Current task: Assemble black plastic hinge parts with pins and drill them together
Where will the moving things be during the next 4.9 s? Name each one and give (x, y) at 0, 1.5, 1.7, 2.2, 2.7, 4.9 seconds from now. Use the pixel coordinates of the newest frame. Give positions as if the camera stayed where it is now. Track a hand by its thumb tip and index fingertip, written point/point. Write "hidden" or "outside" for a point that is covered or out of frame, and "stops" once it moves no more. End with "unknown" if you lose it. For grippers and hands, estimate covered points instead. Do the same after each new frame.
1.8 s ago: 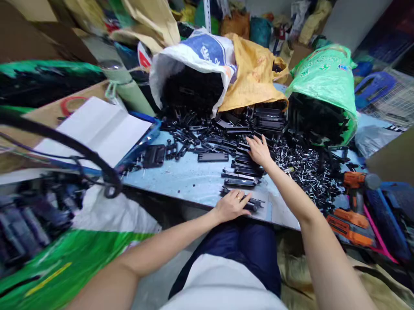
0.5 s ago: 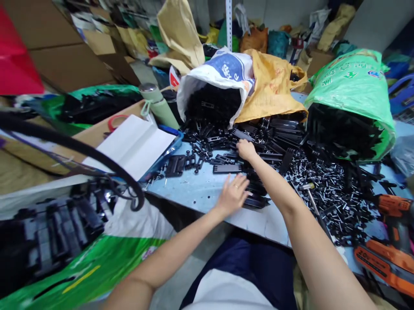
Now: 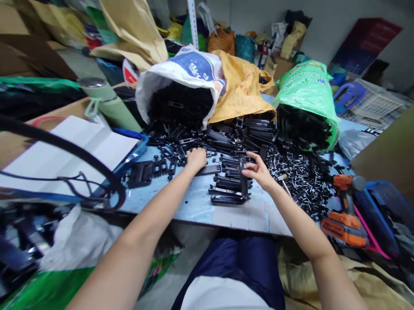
black plastic hinge channel: (244, 175) (270, 214) (234, 273) (271, 213) (269, 213) (248, 214)
small black hinge link: (196, 153) (258, 214) (263, 192) (258, 213) (256, 210) (236, 224)
left hand: (205, 159)/(205, 155) (256, 219)/(261, 205) (256, 199)/(258, 186) (260, 215)/(263, 204) (259, 213)/(262, 199) (233, 221)/(230, 207)
right hand: (242, 173)/(245, 157) (262, 220)/(258, 200) (239, 273)/(228, 251) (263, 213)/(260, 194) (260, 221)/(257, 197) unknown

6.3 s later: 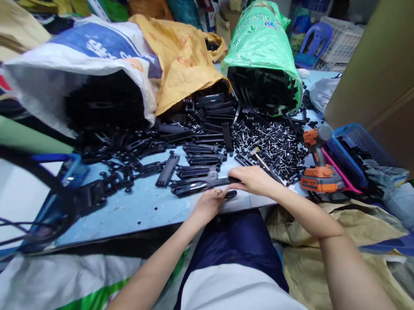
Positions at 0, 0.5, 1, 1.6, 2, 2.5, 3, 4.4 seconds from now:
black plastic hinge channel: (224, 195) (213, 199) (221, 196) (232, 195) stops
long black hinge lever: (221, 182) (241, 201) (248, 199) (259, 199) (259, 199) (259, 199) hidden (249, 199)
left hand: (223, 198)/(228, 193) (240, 211)/(233, 191) (247, 199)/(243, 187) (246, 141)/(247, 142) (220, 169)/(218, 171) (215, 193)/(212, 194) (220, 190)/(214, 189) (247, 207)/(244, 192)
right hand: (223, 188)/(226, 181) (241, 205)/(246, 199) (249, 202)/(252, 196) (267, 145)/(266, 141) (263, 141)/(262, 139) (249, 190)/(245, 189) (231, 196)/(226, 189) (250, 203)/(245, 192)

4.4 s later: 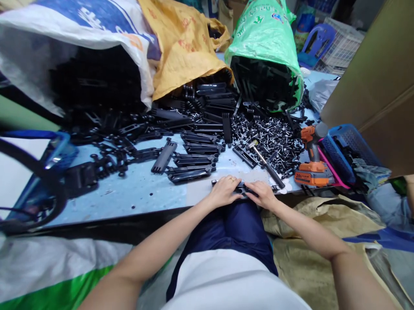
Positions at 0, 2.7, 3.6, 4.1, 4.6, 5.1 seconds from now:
orange cordless drill: (313, 154) (314, 152) (315, 154) (230, 103) (181, 94) (172, 112)
bunch of assembled black hinges: (195, 158) (193, 160) (191, 166) (191, 164) (188, 161) (185, 167)
left hand: (243, 196)/(241, 182) (210, 153)/(197, 145) (217, 150)/(206, 142) (223, 153)/(215, 141) (224, 154)/(214, 141) (222, 155)/(210, 143)
right hand: (246, 192)/(242, 182) (299, 140)/(305, 142) (299, 144)/(305, 144) (222, 120)/(222, 114) (185, 117)/(194, 114) (180, 131)/(186, 130)

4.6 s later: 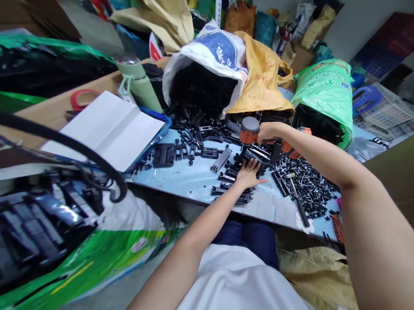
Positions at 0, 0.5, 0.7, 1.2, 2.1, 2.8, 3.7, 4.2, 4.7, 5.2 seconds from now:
orange cordless drill: (268, 135) (263, 149) (255, 152) (245, 168) hidden (295, 164) (286, 180) (284, 193) (312, 224) (368, 235)
bunch of assembled black hinges: (239, 176) (238, 180) (236, 180) (234, 188) (240, 179) (239, 178) (237, 180) (238, 177) (242, 182) (245, 192)
left hand: (267, 180)/(259, 165) (267, 181)/(257, 166) (262, 195)/(251, 175) (262, 198)/(251, 176) (248, 209)/(246, 183) (247, 210)/(246, 184) (246, 210)/(244, 183) (245, 210)/(244, 189) (245, 209)/(244, 189) (247, 214)/(246, 210)
right hand: (258, 146)/(263, 146) (255, 158)/(257, 157) (247, 164)/(249, 161) (242, 178)/(245, 177) unknown

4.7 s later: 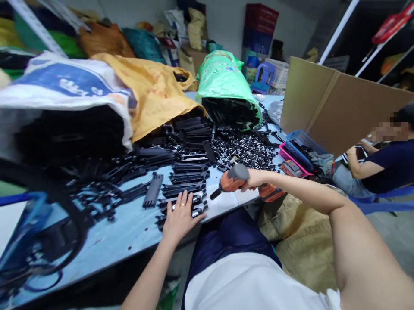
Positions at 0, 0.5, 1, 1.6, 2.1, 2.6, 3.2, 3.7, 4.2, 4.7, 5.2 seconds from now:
orange cordless drill: (250, 181) (287, 162) (287, 160) (282, 159) stops
bunch of assembled black hinges: (185, 191) (188, 197) (188, 195) (185, 192) (180, 191) (177, 200) (155, 227) hidden hidden hidden hidden
left hand: (203, 212)/(192, 196) (203, 214)/(200, 212) (200, 215)/(201, 211) (183, 222)/(181, 219) (167, 216)/(169, 216) (170, 222)/(178, 223) (162, 232)/(133, 232) unknown
right hand: (242, 193)/(235, 188) (276, 154)/(277, 156) (275, 155)/(278, 156) (274, 152)/(281, 153) (194, 168)/(190, 166) (178, 191)/(179, 175) (163, 228)/(157, 211) unknown

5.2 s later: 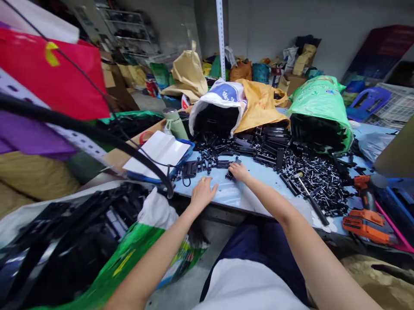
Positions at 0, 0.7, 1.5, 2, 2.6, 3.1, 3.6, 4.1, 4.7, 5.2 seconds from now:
black slotted hinge channel: (232, 172) (277, 192) (281, 203) (279, 198) (273, 200) (268, 201) (268, 198) (263, 202) (260, 203) (259, 203)
small black hinge link: hidden (225, 168) (266, 198) (267, 198) (261, 192) hidden hidden hidden hidden hidden
long black hinge lever: hidden hidden hidden hidden hidden (334, 163) (297, 177) (281, 222) (279, 218) (279, 213)
left hand: (216, 185)/(214, 181) (227, 171)/(225, 169) (269, 200)/(269, 195) (271, 200)/(273, 194) (263, 196)/(267, 187) (262, 200)/(268, 199) (271, 189)/(271, 184) (279, 212)/(277, 200) (276, 226)/(273, 208) (277, 217)/(273, 206)
right hand: (231, 171)/(227, 172) (272, 185)/(267, 187) (275, 198)/(274, 190) (274, 203)/(270, 191) (275, 188)/(273, 178) (329, 159)/(331, 159) (293, 177)/(284, 175) (282, 225)/(285, 222) (279, 221)/(284, 221) (280, 214)/(283, 212)

